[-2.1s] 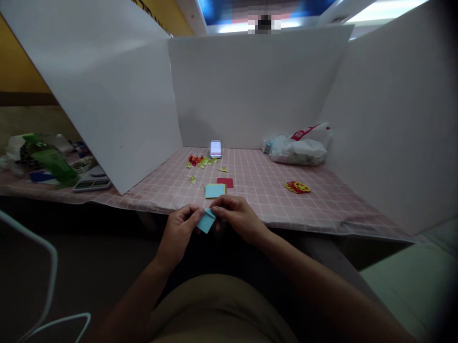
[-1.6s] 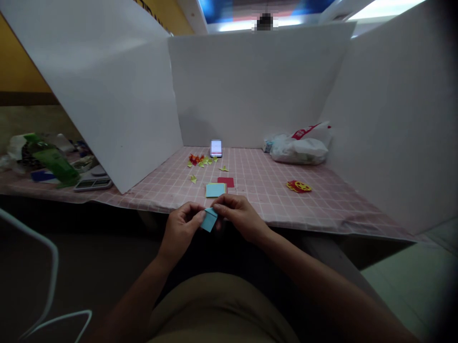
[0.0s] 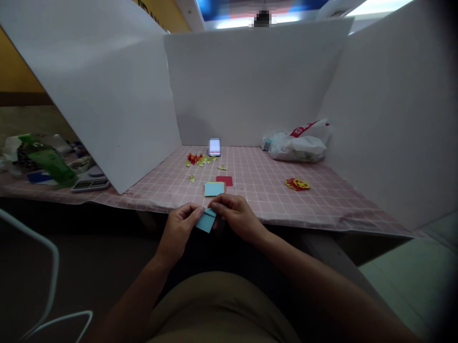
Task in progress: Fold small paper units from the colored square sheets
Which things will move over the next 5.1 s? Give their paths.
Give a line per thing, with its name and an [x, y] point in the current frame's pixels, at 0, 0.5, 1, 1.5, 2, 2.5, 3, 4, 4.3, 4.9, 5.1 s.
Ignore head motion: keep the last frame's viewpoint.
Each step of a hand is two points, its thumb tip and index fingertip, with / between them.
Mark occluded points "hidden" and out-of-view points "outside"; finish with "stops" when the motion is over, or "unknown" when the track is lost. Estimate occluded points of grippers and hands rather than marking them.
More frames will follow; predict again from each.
left hand: [205, 209]/[208, 215] [208, 211]/[208, 210] [202, 208]/[201, 209] [202, 208]/[203, 210] [203, 210]/[203, 209] [203, 211]/[201, 210] [202, 210]/[201, 205] [202, 206]/[205, 213] stops
right hand: [210, 205]/[211, 212] [211, 205]/[210, 209] [211, 210]/[203, 207] [212, 211]/[203, 209] [213, 208]/[205, 208] [212, 211]/[206, 209] [213, 211]/[208, 210] [216, 213]/[208, 217] [216, 212]/[208, 216] [213, 211]/[207, 211] [211, 211]/[206, 206]

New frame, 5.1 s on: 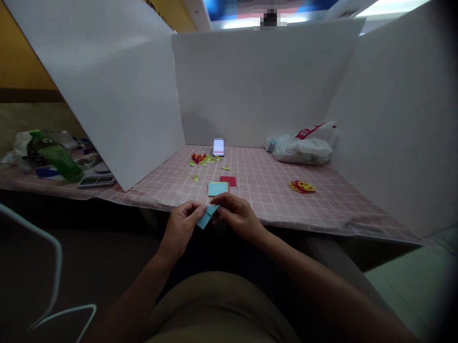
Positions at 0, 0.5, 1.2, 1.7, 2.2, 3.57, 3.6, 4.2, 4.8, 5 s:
right hand: [216, 210]/[211, 205] [216, 205]/[213, 214] [214, 203]/[217, 216] [213, 207]/[216, 216] [214, 210]/[217, 220] [211, 210]/[216, 221] [212, 210]/[216, 221] [214, 208]/[217, 219] [212, 214]/[213, 217] [213, 214]/[210, 213]

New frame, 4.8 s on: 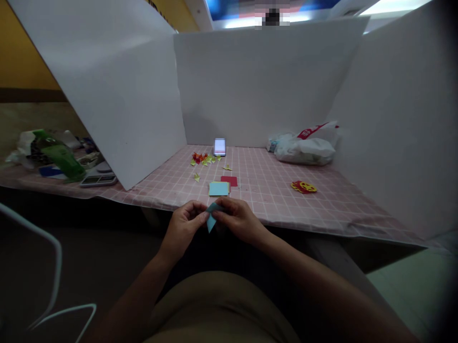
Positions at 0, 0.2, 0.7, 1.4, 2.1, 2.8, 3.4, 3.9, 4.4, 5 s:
light blue folded paper: [212, 216] [211, 219] [212, 218] [214, 223] [212, 225] [210, 227] [206, 226] [205, 224] [206, 223] [211, 221]
left hand: [212, 213]/[209, 212] [210, 213]/[207, 211] [210, 213]/[209, 210] [211, 216]/[208, 213] [205, 214]/[203, 206] [208, 220]/[207, 213] [202, 216]/[199, 210] [200, 213]/[196, 208] [204, 213]/[203, 206] [210, 216]/[210, 220]
right hand: [214, 214]/[214, 217] [214, 214]/[212, 212] [214, 213]/[214, 208] [212, 217]/[213, 213] [218, 219]/[213, 218] [211, 218]/[209, 218] [214, 220]/[204, 222] [215, 218]/[207, 217] [216, 216]/[210, 218] [215, 210]/[217, 219]

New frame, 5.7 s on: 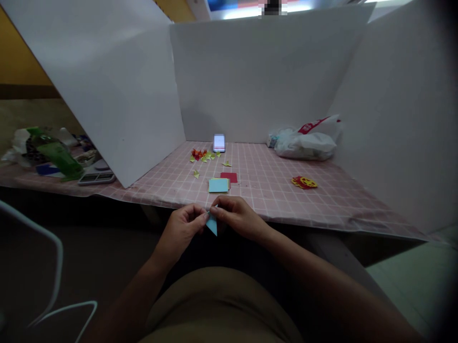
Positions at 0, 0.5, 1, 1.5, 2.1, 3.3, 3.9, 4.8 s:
light blue folded paper: [213, 222] [214, 221] [214, 217] [214, 217] [216, 225] [201, 219] stops
left hand: [212, 213]/[207, 222] [213, 214]/[208, 222] [208, 209]/[209, 217] [210, 212]/[209, 219] [212, 219]/[205, 227] [202, 209]/[199, 216] [204, 212]/[204, 212] [203, 213]/[201, 211]

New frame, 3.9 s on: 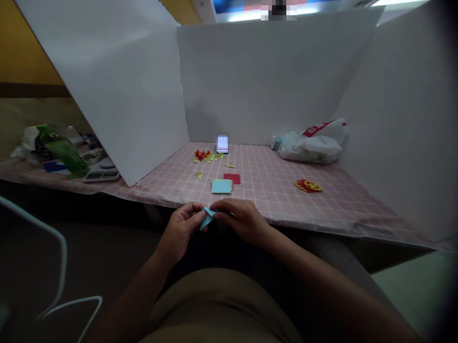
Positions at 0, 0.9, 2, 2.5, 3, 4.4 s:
light blue folded paper: [208, 217] [209, 220] [211, 220] [212, 220] [210, 221] [214, 233]
left hand: [208, 213]/[209, 212] [207, 213]/[206, 211] [210, 213]/[211, 207] [212, 214]/[213, 212] [212, 213]/[211, 216] [216, 218]/[216, 228]
right hand: [214, 215]/[210, 215] [218, 215]/[218, 209] [222, 212]/[218, 211] [219, 211]/[217, 209] [218, 205]/[215, 212] [214, 209]/[223, 225]

